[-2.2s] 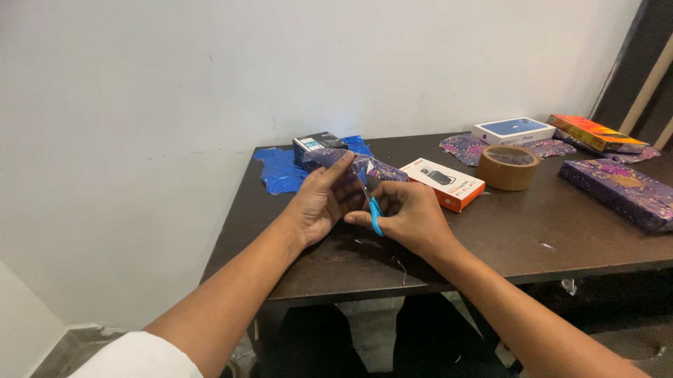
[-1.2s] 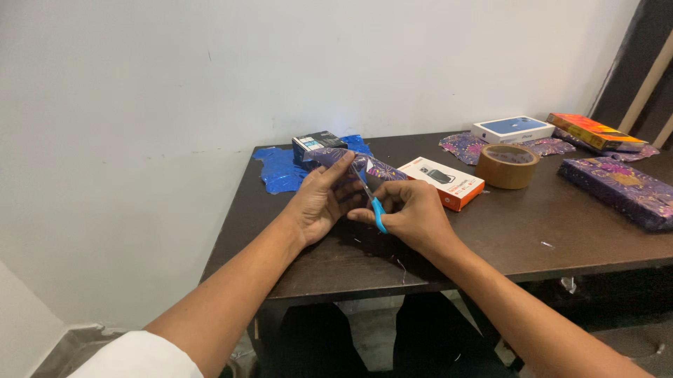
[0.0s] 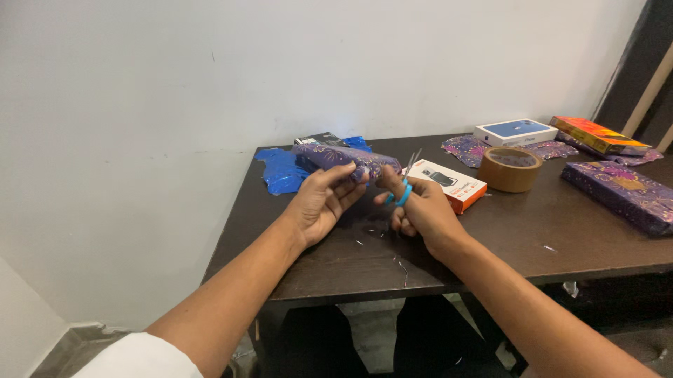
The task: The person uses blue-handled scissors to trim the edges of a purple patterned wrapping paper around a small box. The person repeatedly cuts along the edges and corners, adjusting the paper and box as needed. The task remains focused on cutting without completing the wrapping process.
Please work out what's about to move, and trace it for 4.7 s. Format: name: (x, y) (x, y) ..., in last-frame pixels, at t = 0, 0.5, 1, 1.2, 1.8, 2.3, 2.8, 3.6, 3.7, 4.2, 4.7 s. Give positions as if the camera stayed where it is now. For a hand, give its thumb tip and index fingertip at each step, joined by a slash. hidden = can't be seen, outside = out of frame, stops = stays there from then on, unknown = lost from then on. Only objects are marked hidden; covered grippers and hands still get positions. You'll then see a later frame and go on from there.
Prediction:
blue-handled scissors: (404, 184) (435, 180) (451, 176) (446, 178) (415, 179) (391, 193) (378, 202) stops
purple firework-patterned wrapping paper: (348, 160) (382, 159) (373, 157) (369, 148) (332, 155) (337, 166) stops
left hand: (351, 166)/(351, 166) (359, 173)/(359, 160) (356, 177)/(346, 156) (345, 166)/(337, 146) (383, 188)/(382, 184) (360, 171)/(362, 174) (358, 164)/(360, 166) (362, 171)/(364, 175) stops
right hand: (390, 173)/(380, 192) (413, 169)/(424, 172) (432, 160)/(435, 164) (424, 167)/(428, 172) (394, 178)/(395, 185) (368, 196)/(384, 201) (355, 208)/(379, 215) (354, 203)/(367, 210) (356, 203)/(370, 212) (354, 205)/(365, 211) (355, 204)/(364, 212)

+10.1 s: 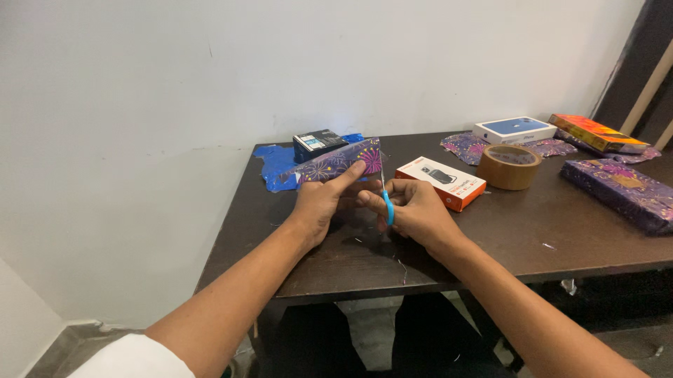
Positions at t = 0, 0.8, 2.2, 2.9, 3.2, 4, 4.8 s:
blue-handled scissors: (386, 194) (389, 193) (391, 192) (392, 190) (394, 189) (396, 187) (398, 185)
left hand: (361, 165)/(367, 170) (364, 164)/(371, 173) (363, 169)/(368, 174) (366, 170)/(369, 176) (368, 175)/(370, 176) (368, 178)/(371, 182) (370, 181)/(373, 182)
right hand: (364, 196)/(375, 210) (366, 197)/(371, 207) (367, 195)/(376, 206) (371, 188)/(384, 206) (373, 186)/(384, 204) (375, 182)/(384, 200) (379, 180)/(386, 199)

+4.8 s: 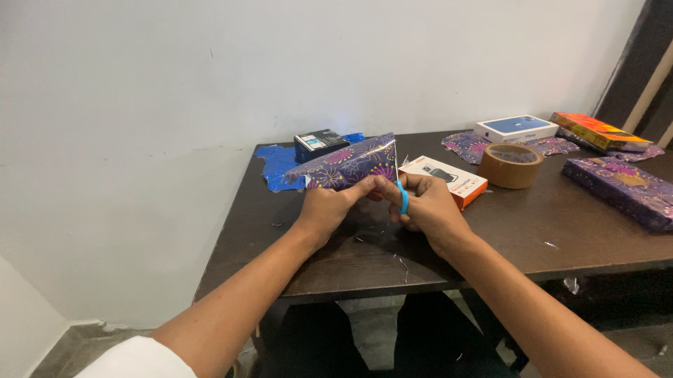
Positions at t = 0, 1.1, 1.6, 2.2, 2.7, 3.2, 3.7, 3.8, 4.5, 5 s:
blue-handled scissors: (400, 185) (402, 184) (403, 181) (406, 181) (409, 180) (413, 178) (412, 177) (416, 176) (421, 172) (436, 173)
purple firework-patterned wrapping paper: (349, 165) (351, 165) (352, 164) (354, 167) (354, 169) (357, 169) (355, 169) (358, 169) (360, 170) (345, 150)
left hand: (372, 181)/(375, 182) (377, 184)/(378, 190) (376, 186)/(380, 191) (381, 190)/(383, 195) (380, 192)/(384, 193) (379, 194)/(383, 196) (380, 195)/(382, 197) (383, 197)/(383, 200) (384, 199)/(384, 200) (377, 183)/(380, 187)
right hand: (380, 179)/(388, 199) (383, 178)/(389, 198) (385, 176)/(391, 196) (388, 174)/(397, 195) (393, 171)/(395, 191) (397, 168)/(397, 190) (396, 167)/(397, 188) (401, 164)/(397, 184) (405, 160)/(401, 177) (421, 155)/(422, 163)

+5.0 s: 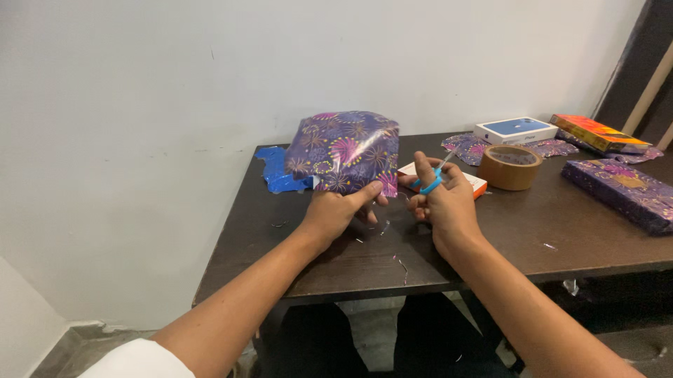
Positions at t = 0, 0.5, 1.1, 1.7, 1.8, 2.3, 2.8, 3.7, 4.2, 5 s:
blue-handled scissors: (436, 174) (410, 179) (454, 174) (426, 180) (419, 183) (403, 192) (431, 206) (420, 208) stops
purple firework-patterned wrapping paper: (345, 151) (342, 164) (366, 159) (363, 151) (349, 153) (324, 162) (334, 169) stops
left hand: (378, 185)/(380, 189) (365, 173)/(373, 183) (352, 199)/(349, 214) (304, 137)/(322, 169) (322, 149)/(348, 163) (356, 167)/(361, 174) (369, 179)/(372, 181) stops
right hand: (421, 157)/(422, 165) (387, 183)/(389, 188) (435, 157)/(428, 169) (400, 177)/(399, 183) (394, 180)/(393, 184) (379, 197)/(394, 200) (420, 222)/(432, 222) (410, 224)/(428, 223) stops

